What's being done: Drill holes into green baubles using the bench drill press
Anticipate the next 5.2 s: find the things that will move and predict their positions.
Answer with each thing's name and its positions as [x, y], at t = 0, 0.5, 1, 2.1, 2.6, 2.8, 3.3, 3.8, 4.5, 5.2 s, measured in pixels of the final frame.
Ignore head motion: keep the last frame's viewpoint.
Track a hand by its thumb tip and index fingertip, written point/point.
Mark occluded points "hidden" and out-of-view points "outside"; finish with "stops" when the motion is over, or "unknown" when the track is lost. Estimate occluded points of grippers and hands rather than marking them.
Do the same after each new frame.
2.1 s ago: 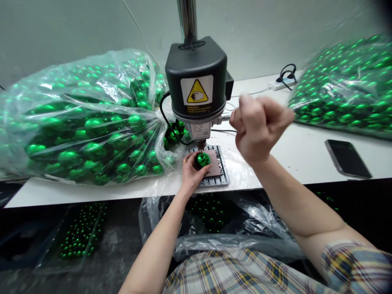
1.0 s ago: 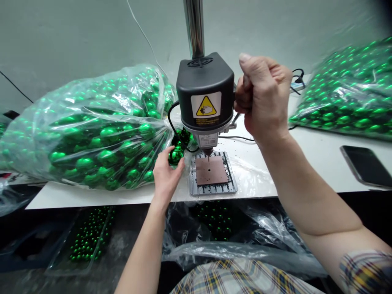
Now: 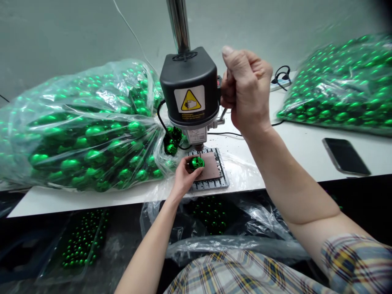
drill press feed lever with red knob: [225, 108] [226, 108] [226, 123] [226, 112] stops
shiny green bauble: [197, 164] [202, 164] [202, 164] [204, 179] hidden hidden hidden hidden hidden hidden
shiny green bauble: hidden hidden hidden hidden hidden hidden [176, 153] [190, 162] [193, 164] [198, 163]
left hand: [203, 168]/[195, 158] [209, 167]/[200, 155] [209, 167]/[200, 156] [210, 183]/[202, 173] [175, 152]/[174, 147] [177, 155]/[173, 147] [182, 155]/[178, 149] [187, 161]/[182, 155] [197, 168]/[198, 161] [205, 167]/[199, 154]
right hand: [222, 38]/[241, 81] [222, 42]/[239, 84] [232, 107]/[246, 139] [225, 53]/[235, 95] [226, 53]/[237, 98] [228, 53]/[236, 95] [232, 49]/[238, 96] [230, 50]/[239, 97] [231, 52]/[238, 96] [231, 54]/[239, 96]

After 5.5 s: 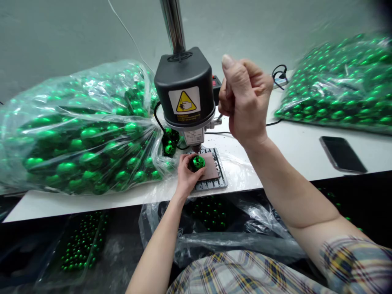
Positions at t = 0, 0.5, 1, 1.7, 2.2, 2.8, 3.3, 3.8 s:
drill press feed lever with red knob: [222, 113] [222, 113] [223, 109] [222, 108] [221, 109] [220, 111] [222, 124] hidden
shiny green bauble: [197, 164] [187, 161] [198, 163] [197, 162] [201, 165] stops
left hand: [205, 167]/[197, 155] [192, 164]/[183, 154] [205, 168]/[195, 155] [201, 165]/[196, 153] [206, 170]/[199, 157] stops
right hand: [224, 56]/[234, 96] [224, 55]/[235, 97] [217, 43]/[234, 88] [217, 28]/[234, 77] [216, 38]/[237, 78] [216, 42]/[236, 86] [224, 96]/[238, 131] unknown

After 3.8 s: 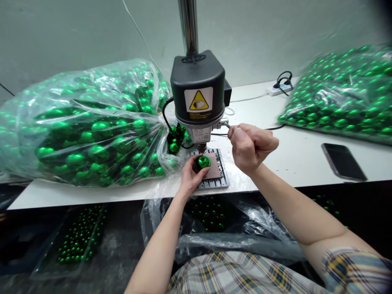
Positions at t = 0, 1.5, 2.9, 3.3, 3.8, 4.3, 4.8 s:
drill press feed lever with red knob: hidden [229, 108] [231, 108] [231, 114] [230, 127] [230, 133] [230, 111]
shiny green bauble: hidden hidden [202, 164] [202, 163] [203, 163] [203, 163] [206, 194]
left hand: [209, 168]/[201, 156] [178, 152]/[175, 142] [206, 168]/[200, 156] [207, 168]/[200, 156] [208, 168]/[200, 156] [208, 169]/[200, 157] [209, 188]/[202, 176]

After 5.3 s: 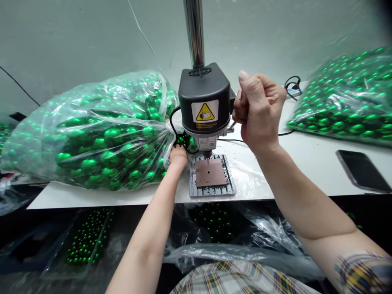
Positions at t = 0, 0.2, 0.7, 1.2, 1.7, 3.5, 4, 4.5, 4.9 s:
drill press feed lever with red knob: [236, 119] [238, 119] [237, 121] [237, 122] [237, 122] [238, 135] [238, 130] [237, 118] [237, 118]
shiny green bauble: hidden hidden [194, 163] [200, 167] [197, 165] [210, 169] [209, 169] [203, 173] [199, 179]
left hand: [185, 155]/[185, 149] [185, 153]/[183, 146] [189, 159]/[189, 155] [202, 168]/[202, 161] [202, 165]/[200, 159] [216, 175]/[207, 162] [215, 174]/[206, 162] [210, 178]/[199, 168] [207, 185]/[195, 175]
right hand: [242, 71]/[248, 107] [242, 71]/[248, 107] [244, 68]/[250, 104] [247, 65]/[252, 104] [246, 66]/[252, 104] [245, 136]/[256, 156] [246, 109]/[252, 139] [238, 58]/[246, 92] [237, 62]/[246, 92]

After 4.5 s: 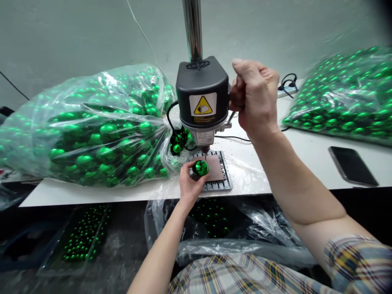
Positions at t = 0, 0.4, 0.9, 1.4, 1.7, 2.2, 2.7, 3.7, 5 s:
shiny green bauble: [200, 169] [196, 175] [192, 179] [193, 180] [196, 180] [198, 180] [198, 180] [201, 180] [204, 196]
left hand: [207, 173]/[196, 164] [204, 180]/[191, 171] [203, 183]/[190, 175] [203, 185]/[191, 176] [203, 187]/[192, 179] [205, 189]/[196, 186] [206, 190]/[196, 186] [208, 189]/[199, 184] [214, 202]/[197, 187]
right hand: [235, 49]/[243, 86] [235, 54]/[243, 86] [236, 54]/[243, 88] [234, 53]/[244, 88] [235, 52]/[244, 88] [233, 55]/[243, 88] [238, 48]/[246, 89] [241, 46]/[244, 88] [246, 31]/[235, 82]

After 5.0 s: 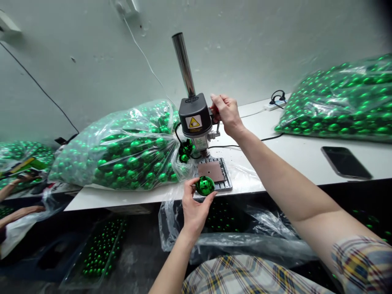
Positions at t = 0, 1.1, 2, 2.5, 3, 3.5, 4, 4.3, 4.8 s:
shiny green bauble: [205, 186] [210, 195] [286, 208] hidden hidden hidden hidden hidden hidden
shiny green bauble: hidden hidden hidden hidden hidden hidden [181, 165] [189, 168] [200, 166]
left hand: [212, 191]/[199, 180] [215, 199]/[203, 184] [246, 217]/[241, 197] [186, 158]/[188, 152] [187, 163]/[186, 157] [189, 165]/[191, 155] [181, 163]/[179, 158] [182, 164]/[188, 164] [200, 165]/[198, 162]
right hand: [211, 86]/[215, 107] [214, 88]/[215, 108] [258, 200]/[255, 196] unknown

